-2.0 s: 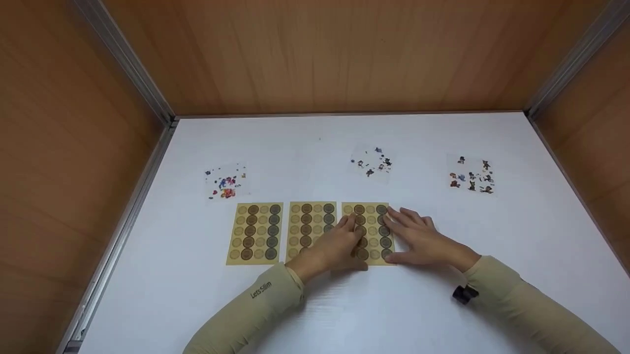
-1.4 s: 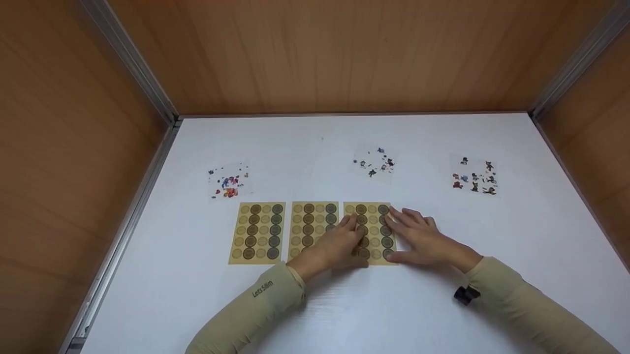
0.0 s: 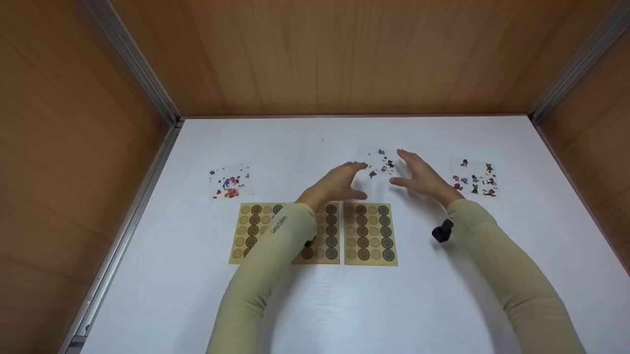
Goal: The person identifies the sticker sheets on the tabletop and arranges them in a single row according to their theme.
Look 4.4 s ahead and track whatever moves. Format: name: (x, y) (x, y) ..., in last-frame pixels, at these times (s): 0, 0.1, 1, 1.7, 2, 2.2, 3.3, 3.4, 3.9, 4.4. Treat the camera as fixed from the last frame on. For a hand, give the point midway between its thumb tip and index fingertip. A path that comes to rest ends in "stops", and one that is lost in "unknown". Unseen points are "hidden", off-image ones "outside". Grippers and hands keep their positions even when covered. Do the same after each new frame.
left hand: (363, 181) (359, 176) (353, 168) (355, 171) unknown
right hand: (391, 166) (389, 165) (382, 166) stops

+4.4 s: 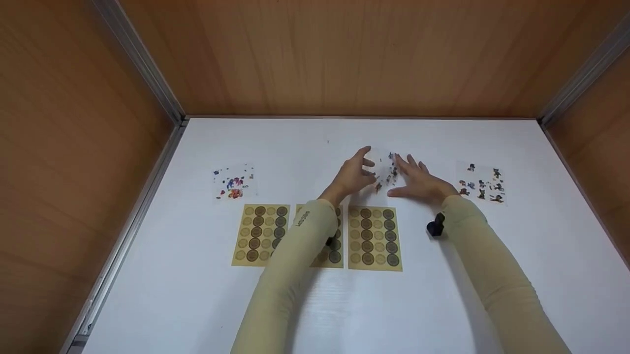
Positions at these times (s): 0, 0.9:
right hand: (386, 173) (400, 163)

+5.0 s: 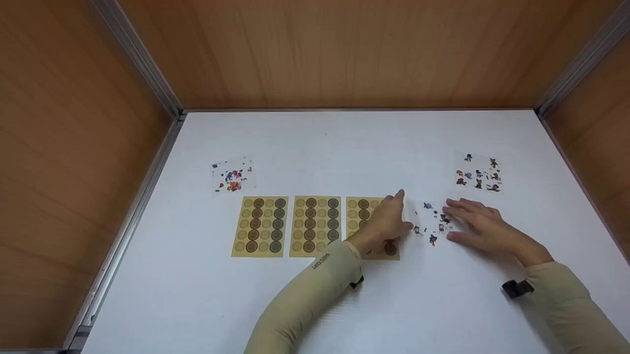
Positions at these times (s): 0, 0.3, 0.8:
left hand: (403, 207) (409, 207) (336, 178)
right hand: (441, 223) (440, 216) (409, 194)

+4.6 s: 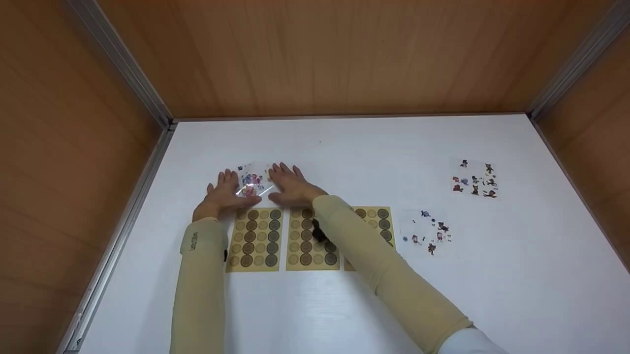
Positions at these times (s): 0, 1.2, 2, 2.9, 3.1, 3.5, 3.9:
clear sticker sheet with bright multicolored figures: (253, 180) (258, 177) (257, 174) (257, 173) (257, 173) (259, 171) (278, 156)
left hand: (241, 185) (250, 185) (242, 175) (239, 169) (238, 170) (240, 168) (259, 156)
right hand: (265, 182) (267, 179) (266, 177) (267, 177) (268, 177) (272, 171) (297, 152)

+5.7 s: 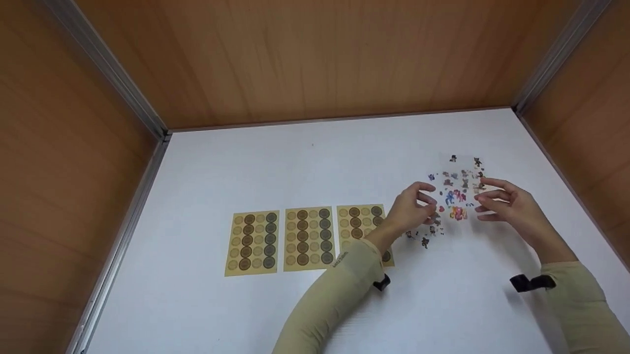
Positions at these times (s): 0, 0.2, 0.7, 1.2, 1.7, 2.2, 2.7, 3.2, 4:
clear sticker sheet with bright multicolored figures: (456, 196) (462, 201) (472, 213) (475, 223) stops
left hand: (431, 199) (437, 203) (448, 213) (452, 220) (452, 223) (459, 231) (453, 241) (454, 245) (456, 202)
right hand: (473, 191) (480, 196) (489, 206) (491, 214) (489, 218) (488, 217) (488, 217) (488, 218) (498, 189)

